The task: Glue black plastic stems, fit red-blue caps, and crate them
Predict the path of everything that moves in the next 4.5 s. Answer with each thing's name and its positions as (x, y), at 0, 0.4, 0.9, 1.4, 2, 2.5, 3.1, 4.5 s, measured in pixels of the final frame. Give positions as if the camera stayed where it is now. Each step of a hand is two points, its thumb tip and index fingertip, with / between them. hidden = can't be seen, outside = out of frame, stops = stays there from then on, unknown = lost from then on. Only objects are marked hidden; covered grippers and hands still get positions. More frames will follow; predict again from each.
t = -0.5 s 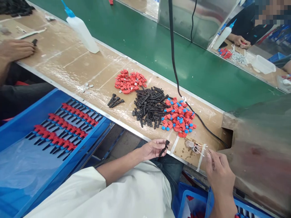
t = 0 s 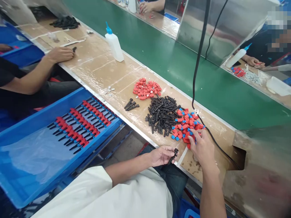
black plastic stem: (173, 156) (172, 153) (185, 165) (179, 195) (168, 193) (176, 190) (182, 189) (180, 184)
red and blue cap: hidden (191, 135) (197, 162) (190, 196) outside (195, 203) (191, 198) (192, 193)
left hand: (175, 155)/(178, 154) (174, 151)/(177, 150) (185, 164)/(188, 162) (184, 197)/(186, 192) (168, 192)/(172, 184) (180, 192)/(181, 187) (188, 190)/(185, 186) (185, 182)/(184, 180)
right hand: (190, 135)/(190, 130) (187, 133)/(186, 131) (201, 167)/(202, 163) (191, 206)/(189, 189) outside/(178, 203) (197, 210)/(194, 198) (196, 203)/(195, 185) (192, 200)/(193, 191)

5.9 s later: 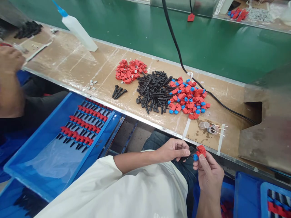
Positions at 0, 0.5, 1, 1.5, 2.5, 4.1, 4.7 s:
black plastic stem: (187, 157) (187, 152) (187, 149) (185, 149) (182, 157) outside hidden
red and blue cap: (200, 153) (197, 152) (195, 151) (191, 151) (183, 163) outside hidden
left hand: (195, 153)/(187, 153) (193, 152)/(185, 152) (189, 152)/(187, 155) (185, 151)/(184, 157) (182, 155)/(173, 158) outside (236, 208)/(237, 205)
right hand: (199, 155)/(197, 149) (197, 155)/(195, 148) (193, 153)/(194, 147) (190, 153)/(190, 147) (184, 167)/(183, 156) outside unknown

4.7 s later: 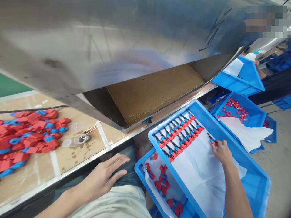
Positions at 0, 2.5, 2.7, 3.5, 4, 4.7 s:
wooden glue swab: hidden hidden hidden (77, 128) (72, 134) (77, 125)
black plastic stem: hidden hidden outside (27, 168) (41, 161) (45, 158)
left hand: (124, 170)/(130, 163) outside outside (1, 172)/(55, 156) (23, 164)/(65, 148) (30, 155)/(60, 150)

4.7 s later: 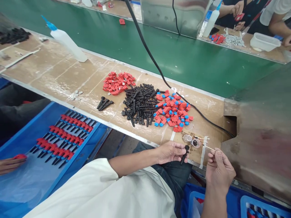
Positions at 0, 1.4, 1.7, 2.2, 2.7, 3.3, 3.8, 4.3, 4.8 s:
wooden glue swab: (209, 147) (193, 160) (189, 160) (193, 159) (212, 167) (201, 141) (200, 145) (209, 144) (208, 154)
black plastic stem: (185, 154) (181, 159) (180, 158) (180, 163) (178, 161) (177, 157) (177, 157) (184, 154) (187, 157)
left hand: (188, 151)/(187, 153) (184, 158)/(186, 158) (186, 159)/(183, 157) (184, 165)/(184, 162) (180, 162)/(183, 161) (179, 158)/(181, 157) (180, 157)/(180, 157) (188, 151)/(187, 153) (192, 154)/(191, 155)
right hand: (215, 151)/(215, 150) (199, 166)/(199, 163) (192, 163)/(186, 160) (197, 165)/(195, 163) (215, 169)/(224, 164) (203, 146)/(202, 141) (197, 145)/(198, 141) (211, 144)/(214, 147) (211, 153)/(216, 153)

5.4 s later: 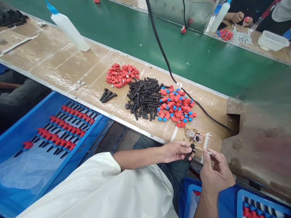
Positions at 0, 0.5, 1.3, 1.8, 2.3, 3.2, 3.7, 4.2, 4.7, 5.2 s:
wooden glue swab: (203, 150) (198, 152) (206, 140) (200, 134) hidden hidden hidden hidden hidden hidden
black plastic stem: (189, 153) (187, 152) (184, 151) (174, 146) (161, 136) (149, 129) (162, 141) (164, 144) (167, 148) (171, 156)
red and blue cap: hidden hidden hidden hidden (184, 120) (170, 130) (175, 145) (175, 147) (182, 145) (186, 149)
left hand: (195, 151)/(193, 152) (192, 149)/(189, 150) (189, 149)/(188, 150) (175, 142)/(178, 142) (162, 133)/(164, 132) (151, 126)/(153, 125) (164, 138)/(167, 139) (168, 141)/(168, 142) (172, 144)/(168, 146) (176, 150)/(171, 151)
right hand: (204, 152)/(207, 150) (201, 155)/(200, 155) (209, 143)/(209, 141) (204, 137)/(203, 133) (179, 119)/(187, 123) (165, 129)/(168, 127) (177, 146)/(175, 139) (178, 148)/(176, 142) (181, 150)/(184, 142) (184, 153)/(186, 149)

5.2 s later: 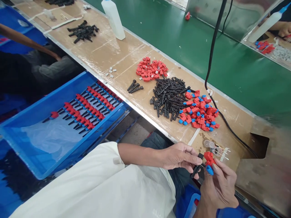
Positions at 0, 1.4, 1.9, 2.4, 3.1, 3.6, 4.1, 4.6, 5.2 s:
black plastic stem: (197, 167) (191, 167) (192, 170) (190, 170) (200, 175) (196, 187) (192, 189) (195, 192) (205, 181)
red and blue cap: (209, 162) hidden hidden (200, 185) (203, 185) (196, 195) (191, 197) (206, 208) (210, 199)
left hand: (206, 162)/(196, 161) (201, 167)/(191, 164) (201, 172)/(195, 169) (201, 181)/(194, 175) (196, 192)/(199, 172) (186, 193)/(194, 188) (185, 191)/(191, 185) (197, 208)/(201, 195) (212, 187)/(219, 184)

